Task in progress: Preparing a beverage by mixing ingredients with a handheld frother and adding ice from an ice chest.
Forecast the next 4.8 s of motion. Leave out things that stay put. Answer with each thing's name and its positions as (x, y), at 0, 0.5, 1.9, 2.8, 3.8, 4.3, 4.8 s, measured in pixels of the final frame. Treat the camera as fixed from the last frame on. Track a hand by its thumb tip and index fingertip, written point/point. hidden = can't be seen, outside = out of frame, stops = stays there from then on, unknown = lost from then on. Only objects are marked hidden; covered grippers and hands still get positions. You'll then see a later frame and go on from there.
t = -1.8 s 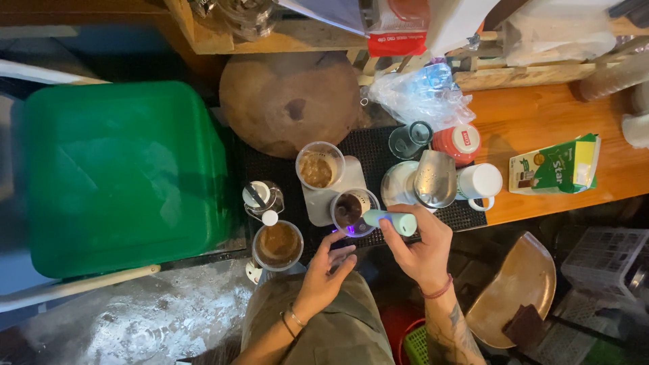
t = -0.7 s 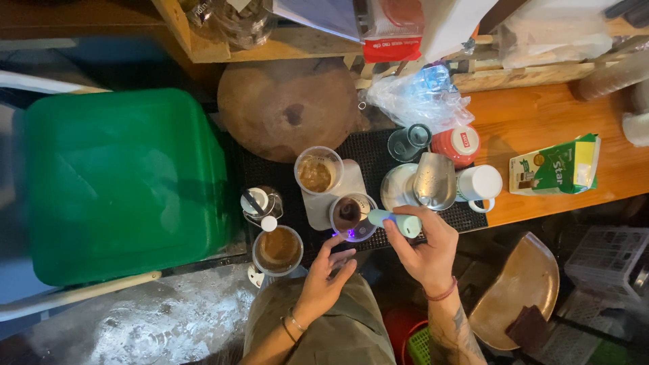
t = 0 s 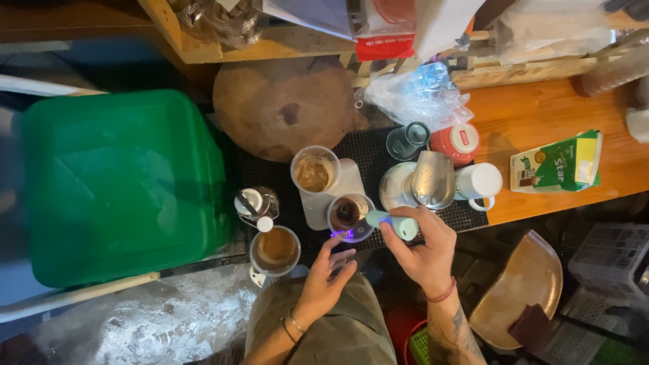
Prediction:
mint green handheld frother: (387, 222) (387, 223) (386, 228) (387, 224) (484, 241) (382, 198) (373, 208)
clear plastic cup of coffee: (350, 217) (350, 217) (350, 217) (350, 217) (361, 212) (373, 227) outside
left hand: (354, 264)/(346, 236) (354, 264)/(344, 236) (353, 267)/(342, 236) (351, 264)/(340, 231) (367, 252)/(329, 222) (385, 239)/(347, 213) outside/(220, 352)
right hand: (383, 222)/(393, 215) (382, 224)/(390, 216) (380, 229)/(391, 220) (382, 226)/(392, 216) (516, 257)/(509, 242) (388, 227)/(397, 213) (272, 312)/(266, 292)

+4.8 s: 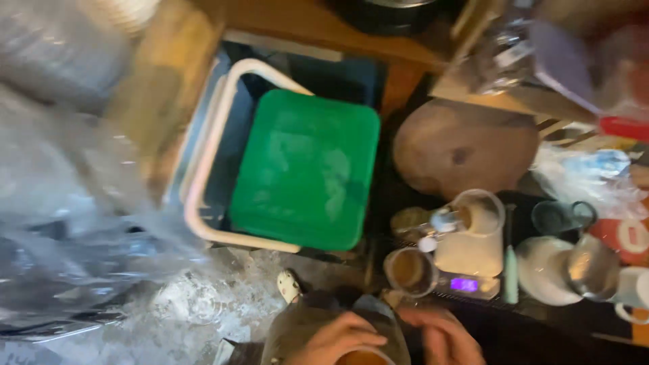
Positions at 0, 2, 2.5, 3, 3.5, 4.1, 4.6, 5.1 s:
clear plastic cup of coffee: (363, 358) hidden hidden hidden (209, 319) (175, 301) (224, 264) (217, 266)
metal ice scoop: (592, 269) (592, 269) (592, 269) (584, 274) (349, 266) (309, 200) (292, 200) (288, 252)
right hand: (425, 329)/(415, 308) (330, 186)/(339, 192) (314, 265)/(318, 259) (567, 313)/(558, 316) (395, 272)/(398, 253) (323, 207)/(325, 202) (311, 190)/(321, 204) (314, 232)/(330, 240)

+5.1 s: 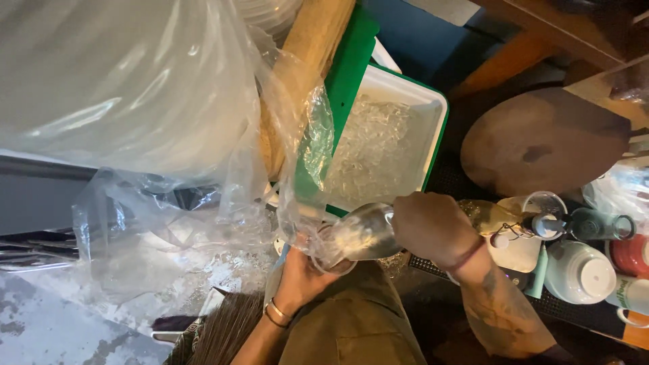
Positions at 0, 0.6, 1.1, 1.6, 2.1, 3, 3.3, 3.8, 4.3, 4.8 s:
clear plastic cup of coffee: (331, 250) (304, 269) (314, 260) (314, 250) (318, 264) (336, 261) (398, 202) (393, 206) stops
metal ice scoop: (365, 232) (377, 188) (347, 172) (366, 201) (360, 235) hidden hidden hidden hidden hidden
left hand: (349, 266)/(330, 231) (328, 279)/(301, 238) (333, 273)/(313, 241) (333, 262)/(310, 227) (335, 270)/(312, 238) (356, 286)/(326, 222) (332, 288)/(322, 253) (326, 285)/(321, 259) (330, 280)/(327, 257) (333, 277)/(331, 255)
right hand: (399, 217)/(411, 226) (412, 182)/(426, 196) (367, 172)/(373, 170) (393, 187)/(396, 196) (379, 213)/(388, 226) (341, 284)/(328, 224) (389, 235)/(395, 176) (379, 233)/(389, 183) (379, 234)/(382, 179) (377, 241)/(375, 179)

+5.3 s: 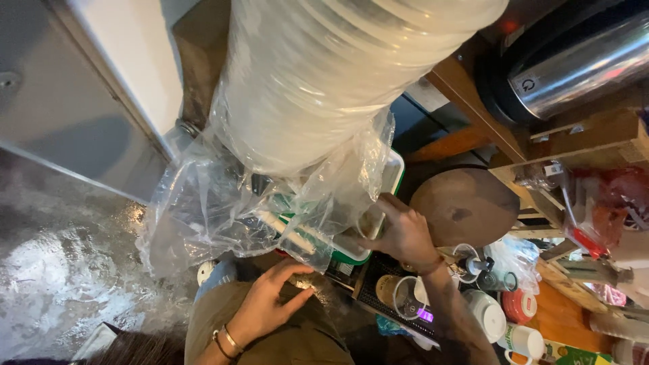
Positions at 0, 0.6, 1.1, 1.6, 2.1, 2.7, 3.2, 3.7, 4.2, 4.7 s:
clear plastic cup of coffee: (372, 223) (365, 219) (350, 226) (341, 241) (323, 273) (361, 309) (391, 332) (475, 313) (464, 309) (464, 309)
clear plastic cup of coffee: (401, 294) (401, 294) (401, 294) (401, 294) (401, 294) (401, 294) (401, 294) (401, 294) (386, 309) (282, 310)
left hand: (312, 291)/(313, 271) (319, 290)/(318, 273) (325, 278)/(319, 245) (331, 280)/(314, 234) (346, 286)/(326, 235) (387, 326)/(388, 278) (421, 353)/(422, 297) (427, 331)/(427, 276) (420, 327)/(415, 280) (318, 331)/(296, 282)
right hand: (356, 252)/(365, 208) (351, 247)/(361, 205) (342, 257)/(346, 206) (335, 275)/(341, 214) (324, 314)/(333, 231) (415, 339)/(422, 272) (430, 354)/(450, 301) (484, 317)/(514, 308) (489, 333)/(482, 330) (334, 220)/(338, 221)

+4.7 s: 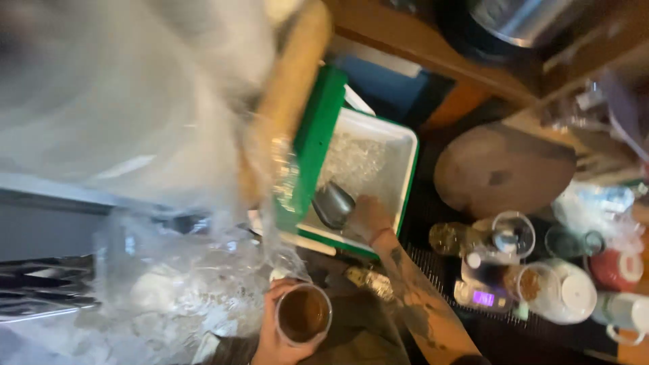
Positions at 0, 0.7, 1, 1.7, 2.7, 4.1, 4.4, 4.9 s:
clear plastic cup of coffee: (303, 313) (302, 294) (309, 274) (293, 287) (304, 274) (450, 316) (486, 360) (458, 320)
metal ice scoop: (334, 205) (338, 209) (346, 227) (358, 212) (351, 247) (340, 210) stops
left hand: (326, 333)/(297, 289) (312, 316)/(290, 273) (323, 293)/(297, 255) (304, 306)/(281, 267) (320, 290)/(296, 253) (373, 345)/(378, 287) (371, 328)/(383, 316) (375, 329)/(384, 321)
right hand: (351, 214)/(358, 213) (345, 195)/(350, 202) (362, 208)/(370, 215) (374, 204)/(378, 202) (360, 222)/(361, 231) (435, 331)/(460, 293) (470, 352)/(497, 330) (443, 327)/(464, 296)

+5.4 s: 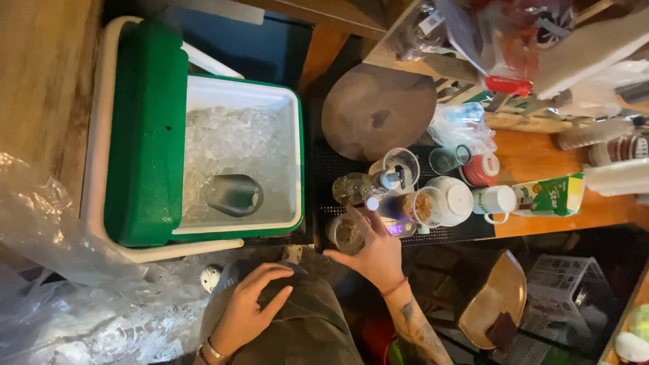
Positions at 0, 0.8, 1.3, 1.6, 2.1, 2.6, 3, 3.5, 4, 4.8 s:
clear plastic cup of coffee: (398, 168) (415, 158) (337, 286) (241, 281) (203, 300) (207, 282) (213, 273) (224, 281) (200, 295) (216, 285)
metal ice scoop: (232, 195) (232, 195) (232, 195) (232, 195) (248, 173) (225, 193) (250, 212) (259, 245) (227, 191) (241, 247)
left hand: (289, 288)/(294, 275) (280, 292)/(285, 278) (296, 316)/(290, 264) (263, 301)/(224, 266) (226, 296)/(177, 277) (233, 286)/(184, 268) (234, 279)/(198, 262) (250, 289)/(207, 261) (226, 300)/(178, 278) (240, 289)/(195, 262)
right hand: (325, 252)/(348, 208) (420, 177)/(415, 140) (337, 324)/(316, 258) (243, 275)/(233, 215) (263, 172)/(259, 155) (245, 189)/(233, 179) (273, 191)/(255, 188) (279, 219)/(266, 207) (244, 180)/(239, 159) (270, 217)/(253, 215)

